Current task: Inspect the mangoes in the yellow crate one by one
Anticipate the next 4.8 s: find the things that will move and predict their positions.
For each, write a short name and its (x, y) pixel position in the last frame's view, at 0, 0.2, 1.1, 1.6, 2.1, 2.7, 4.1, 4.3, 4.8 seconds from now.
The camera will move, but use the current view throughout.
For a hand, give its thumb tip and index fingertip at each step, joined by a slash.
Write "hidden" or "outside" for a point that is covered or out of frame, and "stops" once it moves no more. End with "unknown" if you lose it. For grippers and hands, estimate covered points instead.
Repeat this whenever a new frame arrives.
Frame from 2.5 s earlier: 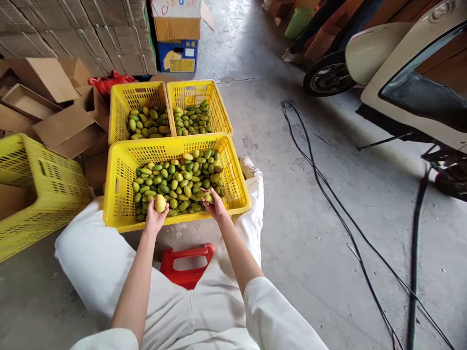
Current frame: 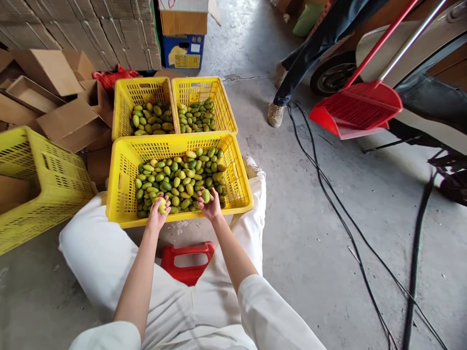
right hand: (208, 188)/(203, 188) (204, 191)/(201, 188) (201, 191)/(201, 189) (205, 190)/(203, 185) (200, 194)/(202, 191) (201, 192)/(199, 189) (208, 188)/(204, 186) stops

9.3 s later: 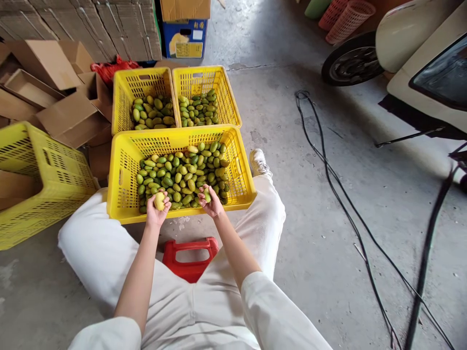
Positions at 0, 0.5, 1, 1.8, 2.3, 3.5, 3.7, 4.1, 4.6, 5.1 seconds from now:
plump yellow mango: (159, 201) (165, 199) (162, 199) (163, 199) (163, 200) (163, 199) (169, 199) (163, 198) stops
left hand: (157, 194)/(160, 191) (164, 194)/(164, 191) (157, 194)/(162, 190) (158, 194)/(165, 191) (165, 194)/(165, 192) (161, 192)/(165, 192) (164, 192)/(168, 190) (159, 190)/(165, 190) (169, 195)/(166, 192) (157, 192)/(164, 190)

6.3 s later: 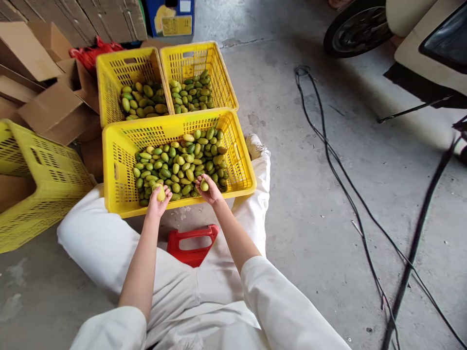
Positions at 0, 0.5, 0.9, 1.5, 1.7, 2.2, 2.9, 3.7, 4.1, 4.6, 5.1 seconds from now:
small yellow-green mango: (204, 185) (205, 183) (206, 183) (199, 182) (204, 184) (210, 184) (206, 178) (207, 178) (208, 176) (209, 178) (213, 178)
left hand: (162, 185)/(162, 184) (153, 182)/(159, 185) (163, 187)/(160, 185) (152, 184)/(156, 185) (161, 185)/(161, 185) (152, 182)/(157, 186) (160, 183)/(160, 181) (149, 184)/(156, 184) (151, 181)/(158, 185) stops
right hand: (202, 174)/(204, 175) (206, 171)/(205, 174) (203, 174)/(205, 175) (203, 173)/(200, 172) (202, 174)/(200, 172) (212, 172)/(207, 174) (208, 172)/(206, 171) (210, 168)/(207, 174) (211, 170)/(208, 172) (212, 170)/(210, 173) (215, 171)/(210, 173)

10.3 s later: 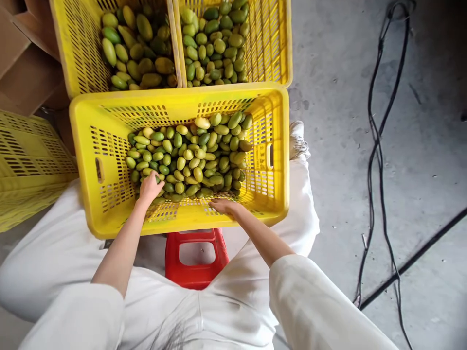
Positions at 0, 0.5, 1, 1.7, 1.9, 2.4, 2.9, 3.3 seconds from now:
dark green mango: (156, 179) (150, 205) (152, 210) (155, 208) (161, 203) (167, 205) (169, 202) (171, 207)
slender yellow-green mango: hidden hidden hidden (189, 192) (210, 196) (207, 197) (212, 195) (212, 194)
left hand: (162, 182)/(159, 178) (154, 199)/(154, 198) (156, 204)/(156, 202) (149, 201)/(152, 194) (156, 200)/(160, 192) (173, 202)/(165, 198) (171, 205)/(170, 199) (178, 203)/(166, 202)
right hand: (209, 203)/(210, 202) (184, 180)/(183, 180) (177, 180)/(183, 177) (190, 195)/(193, 186) (212, 189)/(203, 188) (200, 195)/(206, 186) (206, 196)/(210, 191) (204, 194)/(210, 186)

